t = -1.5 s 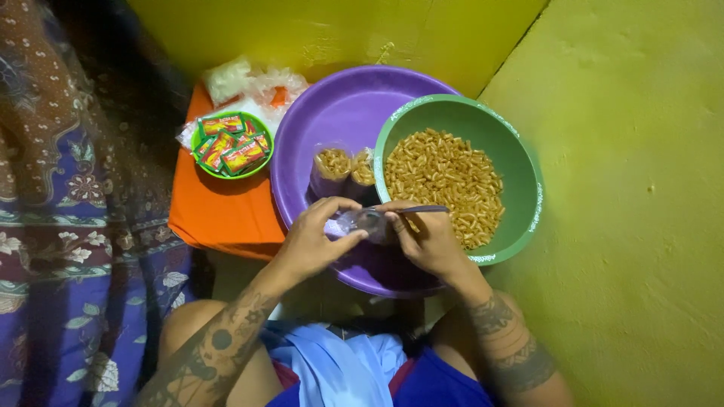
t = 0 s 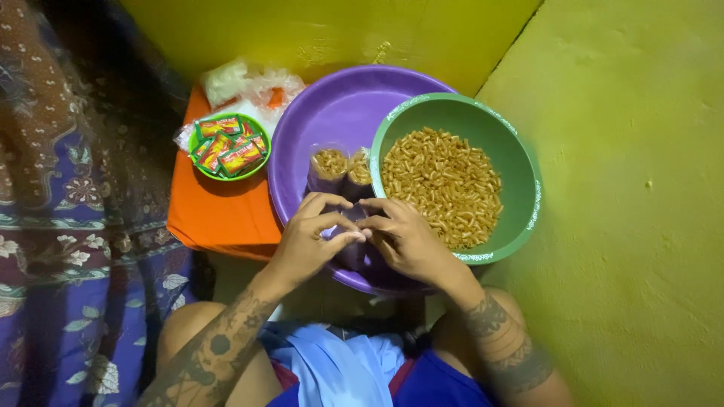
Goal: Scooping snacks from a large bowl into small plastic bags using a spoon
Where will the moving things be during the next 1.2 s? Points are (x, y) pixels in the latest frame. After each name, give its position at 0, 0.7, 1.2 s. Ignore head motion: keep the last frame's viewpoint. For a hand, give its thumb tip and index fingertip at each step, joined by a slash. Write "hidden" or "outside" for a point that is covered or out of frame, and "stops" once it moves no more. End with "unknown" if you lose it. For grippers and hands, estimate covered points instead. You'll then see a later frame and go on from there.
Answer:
left hand: (359, 237)/(356, 234) (358, 239)/(350, 235) (367, 259)/(354, 205)

